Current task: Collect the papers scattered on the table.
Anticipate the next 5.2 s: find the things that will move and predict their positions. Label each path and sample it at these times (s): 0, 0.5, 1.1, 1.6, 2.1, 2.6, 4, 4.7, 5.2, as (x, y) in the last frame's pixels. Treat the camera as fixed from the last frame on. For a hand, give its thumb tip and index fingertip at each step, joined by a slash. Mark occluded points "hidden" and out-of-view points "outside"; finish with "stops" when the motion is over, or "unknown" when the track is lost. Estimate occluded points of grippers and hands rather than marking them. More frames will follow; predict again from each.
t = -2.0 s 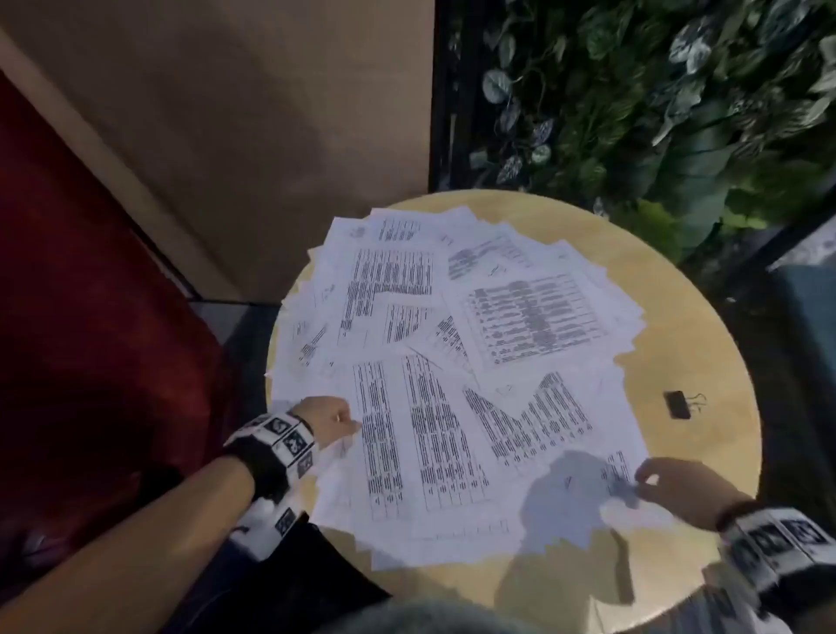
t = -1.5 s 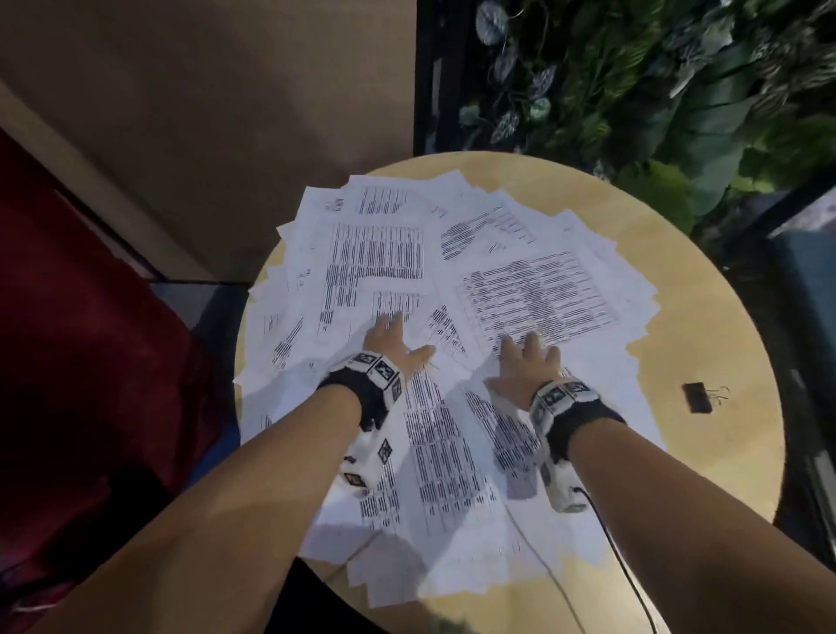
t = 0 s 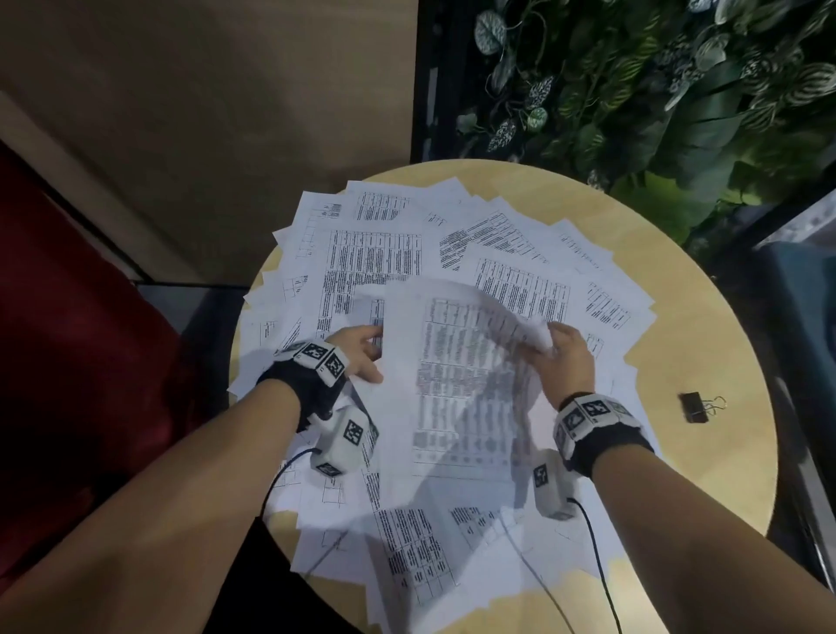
stack of printed papers: (460, 390) (481, 486) (420, 436) (432, 404) (384, 441) (407, 451) (398, 415) (424, 411) (417, 410)
left hand: (375, 383)/(393, 344) (369, 382)/(331, 354) (359, 390)/(356, 366) (388, 385)/(369, 376) (339, 429)/(323, 400) (361, 421)/(342, 408) (354, 413)/(325, 397) (333, 422)/(345, 411) (370, 422)/(356, 403)
right hand: (525, 345)/(531, 338) (528, 391)/(538, 373) (478, 381)/(525, 345) (510, 388)/(527, 376) (520, 399)/(566, 380) (487, 405)/(520, 399) (443, 419)/(472, 408) (489, 407)/(502, 392) (484, 403)/(488, 400)

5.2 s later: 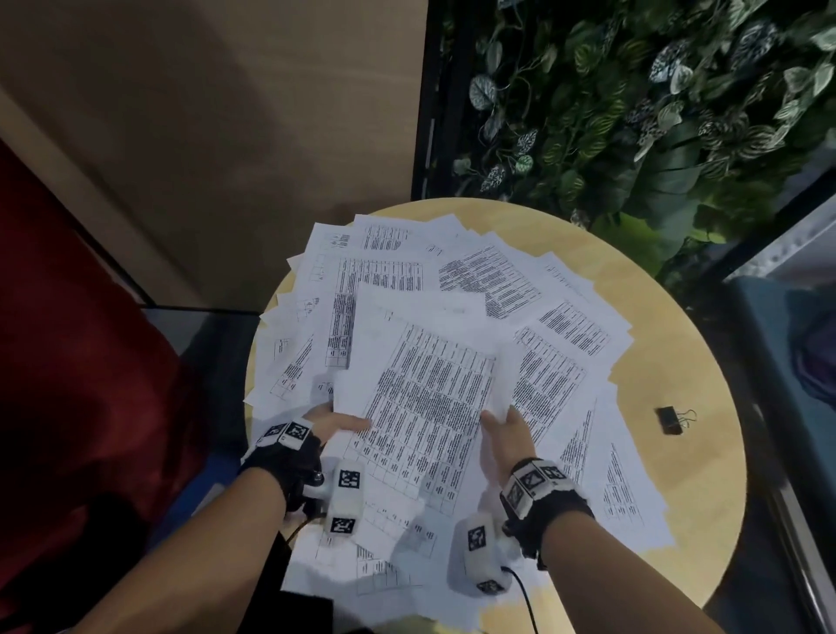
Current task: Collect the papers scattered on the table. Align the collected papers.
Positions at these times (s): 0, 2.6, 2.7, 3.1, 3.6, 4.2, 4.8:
stack of printed papers: (421, 418) (414, 431) (425, 425) (429, 444) (414, 425) (417, 440) (405, 445)
right hand: (481, 413)/(484, 412) (494, 426)/(516, 425) (474, 434)/(499, 437) (498, 435)/(519, 417) (461, 401)/(504, 382) (564, 374)/(556, 377) (481, 414)/(479, 407)

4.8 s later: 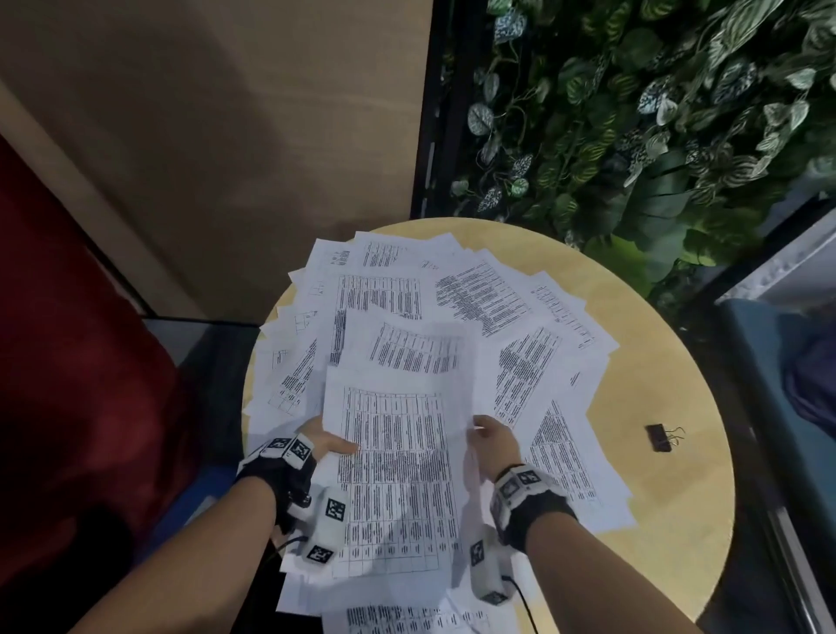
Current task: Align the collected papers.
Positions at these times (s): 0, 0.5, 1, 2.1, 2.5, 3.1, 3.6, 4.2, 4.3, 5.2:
stack of printed papers: (398, 457) (435, 360) (457, 297) (463, 297) (465, 220) (423, 295) (426, 323) (314, 395) (323, 408) (327, 424)
small bunch of printed sheets: hidden hidden hidden hidden hidden hidden hidden (385, 328) (385, 328) (402, 334)
left hand: (360, 451)/(350, 425) (386, 309)/(376, 288) (402, 287)/(394, 267) (422, 339)/(390, 316) (412, 299)/(394, 283) (388, 313)/(362, 311) (389, 326)/(380, 316) (262, 369)/(257, 366) (263, 382)/(260, 381) (270, 396)/(270, 391)
right hand: (474, 428)/(472, 421) (494, 339)/(503, 337) (506, 317)/(506, 306) (498, 350)/(520, 333) (503, 316)/(513, 296) (451, 269)/(537, 173) (445, 317)/(474, 241) (484, 425)/(484, 421) (465, 423)/(469, 417) (419, 399)/(436, 401)

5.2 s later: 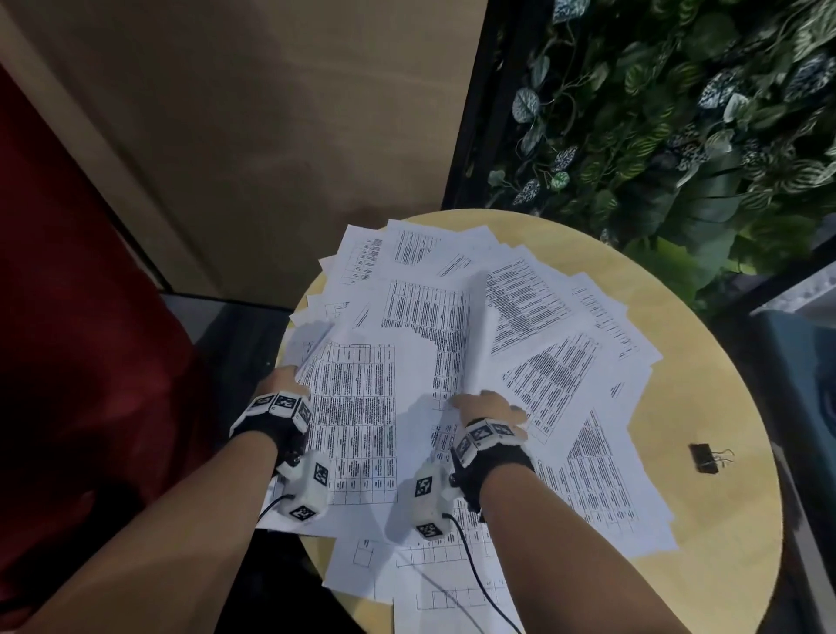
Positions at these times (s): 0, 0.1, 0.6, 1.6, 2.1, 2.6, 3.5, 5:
stack of printed papers: (355, 421) (356, 422) (357, 424) (352, 430) (379, 431) (365, 440) (332, 451) (385, 481)
small bunch of printed sheets: (441, 333) (439, 334) (445, 345) (504, 411) (585, 365) (505, 393) (465, 324) hidden
left hand: (299, 389)/(299, 383) (299, 390)/(299, 385) (300, 390)/(300, 387) (295, 398)/(288, 401) (328, 398)/(312, 388) (332, 417)/(312, 415) (311, 401)/(295, 425) (347, 447)/(322, 435)
right hand: (454, 401)/(470, 404) (447, 406)/(466, 388) (446, 398)/(486, 404) (563, 436)/(557, 422) (674, 371)/(648, 351) (563, 418)/(567, 411) (500, 392)/(481, 383) (479, 425)/(477, 418)

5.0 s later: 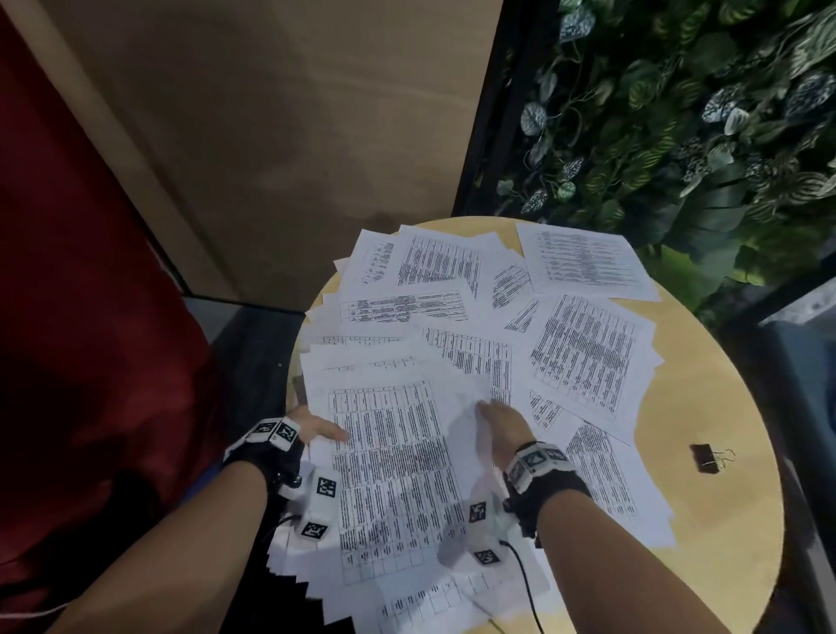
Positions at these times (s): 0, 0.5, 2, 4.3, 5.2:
stack of printed papers: (392, 471) (377, 455) (420, 407) (421, 403) (422, 413)
small bunch of printed sheets: (473, 366) (477, 379) (540, 358) (534, 345) (620, 234)
left hand: (357, 436)/(333, 427) (320, 434)/(311, 416) (367, 373)/(349, 345) (367, 379)/(351, 354) (369, 383)/(353, 349)
right hand: (483, 418)/(481, 413) (492, 414)/(507, 406) (562, 399)/(567, 402) (535, 384)/(563, 380) (672, 264)/(669, 261)

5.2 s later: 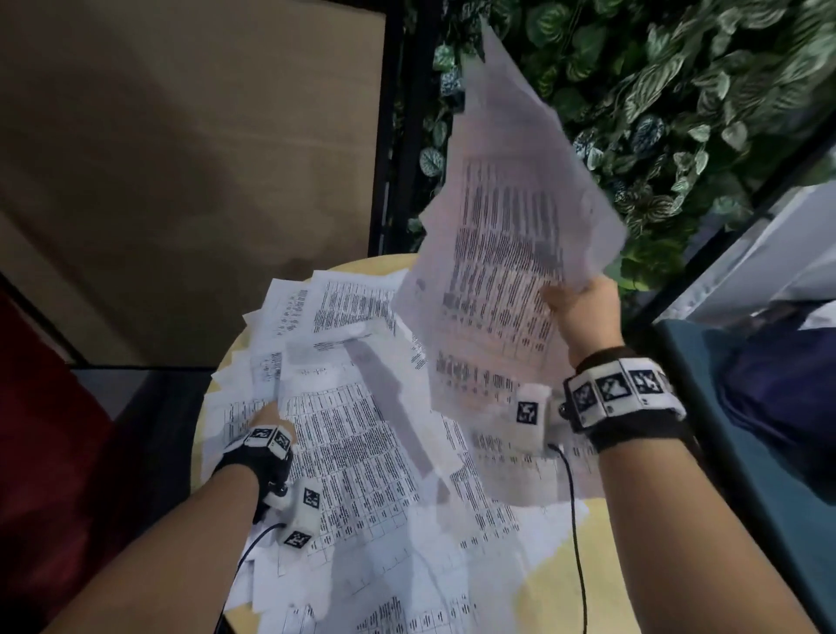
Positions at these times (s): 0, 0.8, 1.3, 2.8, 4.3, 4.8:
stack of printed papers: (350, 464) (382, 449) (378, 444) (377, 442) (413, 303) (417, 305)
left hand: (287, 442)/(269, 407) (296, 384)/(288, 416) (310, 412)/(287, 430) (298, 416)/(303, 425) (356, 339)/(325, 356) (339, 343)/(314, 331)
right hand: (548, 291)/(545, 288) (433, 442)/(446, 446) (434, 439)/(451, 437) (444, 435)/(451, 430) (436, 349)/(444, 344) (502, 309)/(487, 332)

